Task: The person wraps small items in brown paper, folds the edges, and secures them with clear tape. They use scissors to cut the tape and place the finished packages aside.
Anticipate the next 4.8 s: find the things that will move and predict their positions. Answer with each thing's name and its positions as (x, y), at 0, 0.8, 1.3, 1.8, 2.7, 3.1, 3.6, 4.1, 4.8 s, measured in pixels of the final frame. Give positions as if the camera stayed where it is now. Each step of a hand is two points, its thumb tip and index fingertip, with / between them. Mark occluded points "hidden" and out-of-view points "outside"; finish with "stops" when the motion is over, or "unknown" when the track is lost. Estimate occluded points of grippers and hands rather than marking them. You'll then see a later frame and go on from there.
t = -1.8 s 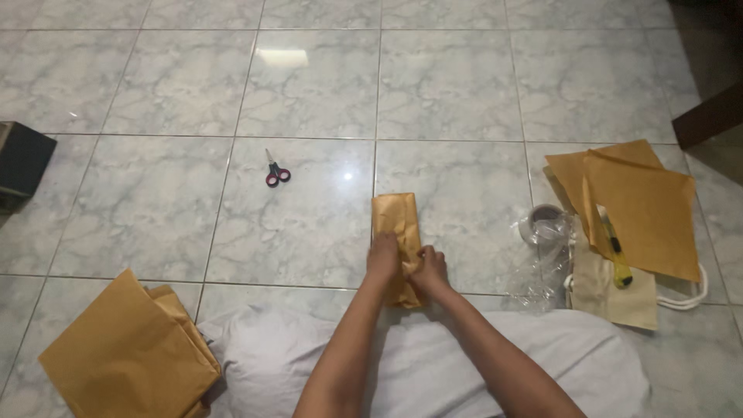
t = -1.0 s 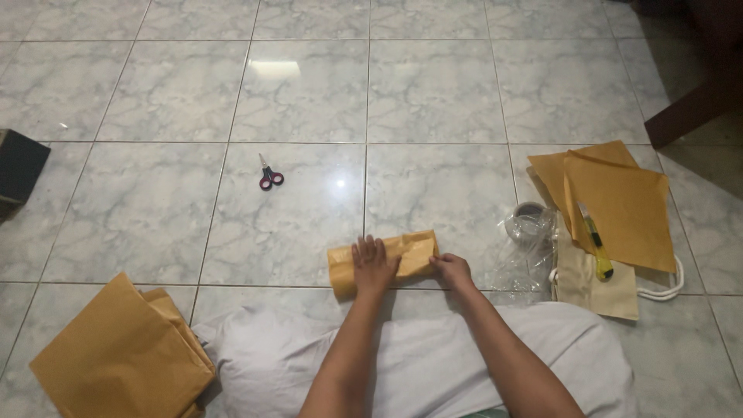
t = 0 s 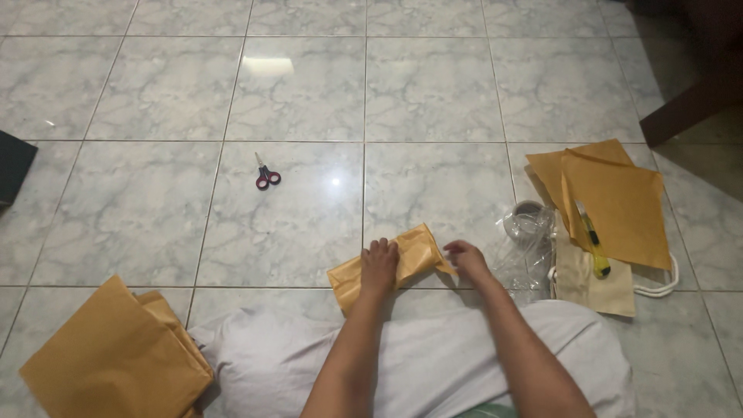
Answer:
brown wrapping paper sheet: (389, 266) (390, 264) (386, 259) (381, 261) (379, 251) (383, 245) (382, 242) (380, 246) (409, 268)
folded white printed cloth bag: hidden (386, 260) (378, 253) (379, 252) (384, 253) (383, 244) (384, 239) (386, 244) (399, 258)
left hand: (393, 257)/(393, 250) (381, 227)/(373, 208) (394, 278)/(371, 236) (395, 272)/(376, 234) (396, 273)/(392, 259) (389, 264)/(388, 239) (392, 265)/(396, 235) (404, 264)/(399, 249) (376, 221)/(374, 223)
right hand: (449, 256)/(445, 248) (452, 265)/(467, 253) (434, 269)/(433, 260) (417, 263)/(409, 247) (424, 252)/(421, 241) (432, 252)/(432, 243) (416, 240)/(415, 226) (401, 250)/(402, 239) (427, 260)/(407, 237)

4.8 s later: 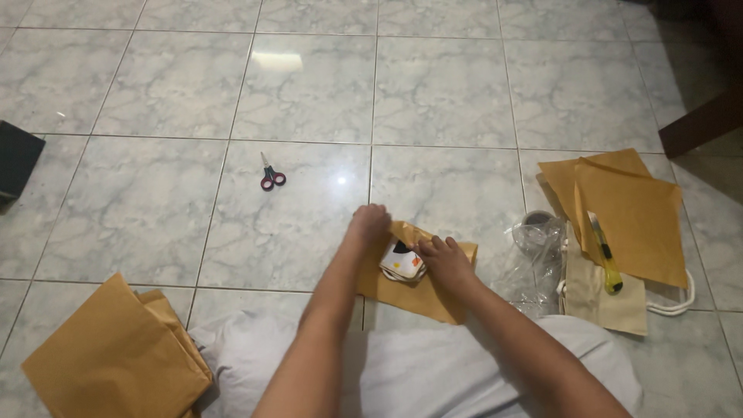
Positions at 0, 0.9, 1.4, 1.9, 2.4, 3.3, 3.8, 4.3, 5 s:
brown wrapping paper sheet: (413, 272) (423, 262) (423, 260) (424, 260) (421, 256) (409, 251) (418, 251) (427, 246) (423, 247)
folded white printed cloth bag: (403, 261) (420, 265) (424, 265) (424, 263) (416, 259) (412, 249) (408, 251) (419, 238) (420, 245)
left hand: (380, 222)/(378, 224) (419, 278)/(411, 238) (422, 279)/(412, 244) (423, 278)/(412, 244) (384, 246)/(378, 237) (371, 256)/(343, 236) (372, 238)/(363, 235) (413, 231)/(404, 227) (427, 266)/(407, 219)
right hand: (432, 264)/(412, 240) (438, 261)/(417, 240) (449, 204)/(453, 205) (450, 213)/(462, 208) (423, 264)/(433, 258) (422, 248)/(427, 244) (416, 253)/(427, 247) (420, 249)/(428, 244) (449, 250)/(463, 239)

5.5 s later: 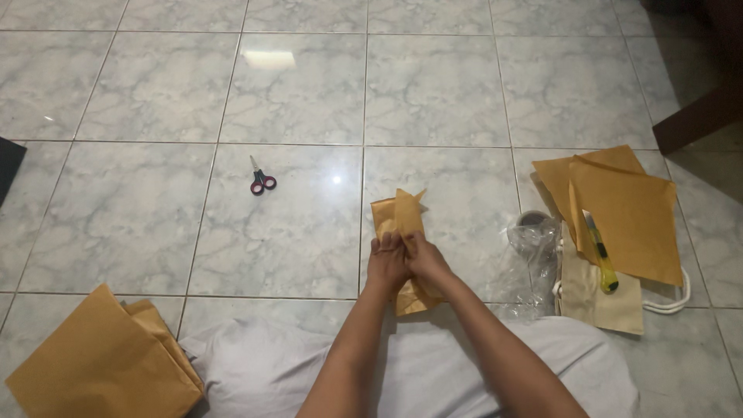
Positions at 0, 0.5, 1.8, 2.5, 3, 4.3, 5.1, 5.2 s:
roll of clear tape: (534, 230) (534, 230) (534, 230) (534, 230) (442, 229) (411, 269) (420, 269) (421, 267)
left hand: (411, 266)/(406, 244) (403, 277)/(399, 238) (396, 279)/(401, 263) (397, 284)/(402, 273) (405, 279)/(408, 266) (407, 295)/(404, 247) (407, 254)/(404, 249) (409, 253)/(405, 247)
right hand: (408, 259)/(410, 237) (408, 262)/(408, 242) (424, 287)/(417, 265) (498, 227)/(520, 217) (466, 227)/(459, 227) (419, 258)/(419, 262) (427, 282)/(423, 271) (427, 281)/(425, 272)

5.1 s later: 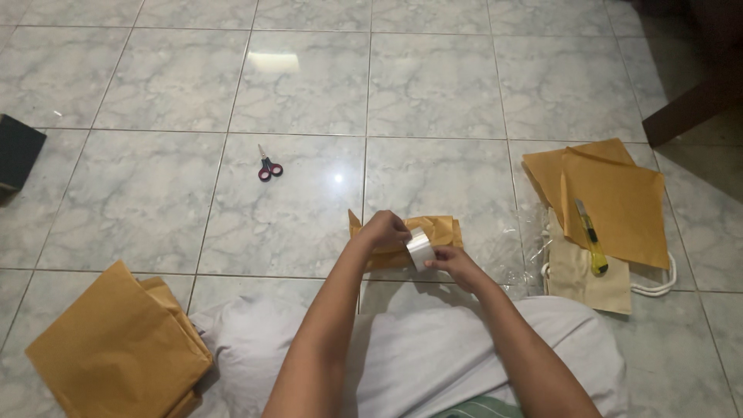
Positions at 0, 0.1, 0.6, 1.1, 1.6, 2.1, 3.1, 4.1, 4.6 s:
roll of clear tape: (419, 250) (420, 249) (420, 252) (422, 253) (424, 248) (424, 252) (423, 253) (427, 258) (431, 261)
left hand: (406, 237)/(404, 233) (408, 237)/(405, 232) (408, 233)/(407, 230) (410, 241)/(404, 235) (415, 233)/(409, 231) (417, 235)/(417, 229) (415, 235)/(409, 230) (363, 183)/(364, 182) (289, 176)/(279, 178)
right hand: (425, 264)/(422, 255) (426, 264)/(423, 256) (426, 266)/(423, 257) (429, 269)/(425, 260) (431, 265)/(428, 256) (431, 265)/(427, 257) (429, 268)/(425, 258) (441, 283)/(436, 274) (445, 286)/(434, 273)

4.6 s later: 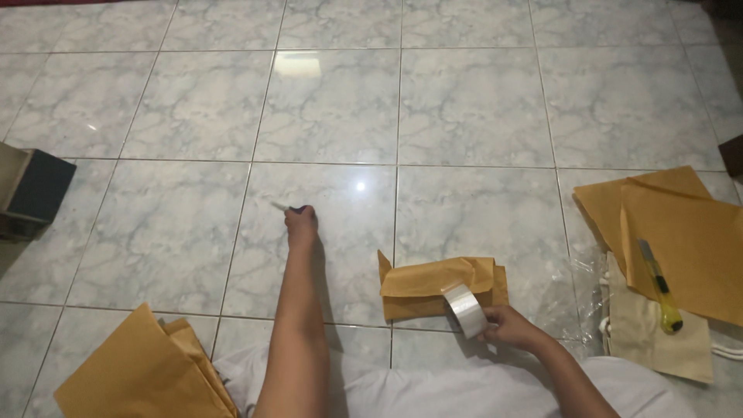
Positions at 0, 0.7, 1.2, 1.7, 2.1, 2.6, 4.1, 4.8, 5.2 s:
roll of clear tape: (466, 311) (466, 307) (471, 338) (480, 340) (480, 347) (475, 354) (463, 339) (465, 344) (465, 345)
black and pink scissors: (295, 210) (441, 261) (452, 289) (461, 300) (463, 284) (508, 294) (511, 353) (501, 345) (519, 340)
left hand: (309, 207)/(299, 208) (454, 282)/(449, 277) (469, 315)/(468, 301) (473, 336)/(486, 322) (471, 342)/(478, 326) (475, 346)/(481, 337) (451, 311)/(457, 310) (462, 309)/(465, 306) (462, 298)/(464, 290)
right hand: (481, 338)/(469, 321) (475, 331)/(467, 319) (468, 278)/(465, 286) (464, 278)/(454, 291) (466, 279)/(456, 263) (502, 297)/(493, 271) (519, 361)/(505, 335) (507, 353)/(502, 332) (493, 333)/(499, 320)

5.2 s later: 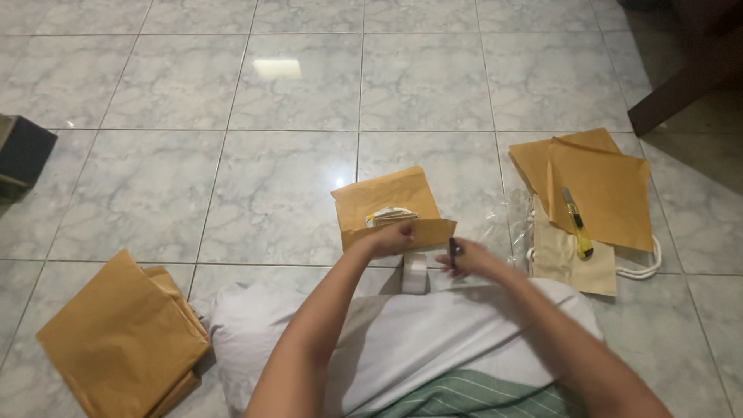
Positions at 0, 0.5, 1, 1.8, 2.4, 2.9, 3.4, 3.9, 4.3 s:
brown wrapping paper sheet: (390, 214) (386, 203) (364, 176) (356, 171) (346, 179) (337, 179) (349, 211) (358, 231) (358, 237)
roll of clear tape: (414, 273) (464, 219) (487, 189) stops
black and pink scissors: (452, 253) (466, 198) (460, 193) (465, 169) (472, 162) stops
left hand: (414, 240)/(416, 235) (410, 248)/(407, 235) (424, 255)/(402, 226) (426, 259)/(405, 226) (423, 270)/(396, 238) (426, 274)/(396, 236) (420, 276)/(391, 242) (414, 290)/(388, 249) (397, 278)/(393, 256)
right hand: (435, 259)/(443, 252) (456, 214)/(467, 199) (466, 200)/(461, 184) (476, 167)/(478, 166) (382, 228)/(382, 225) (387, 202)/(383, 196) (390, 237)/(389, 234) (396, 261)/(390, 248) (402, 269)/(395, 256)

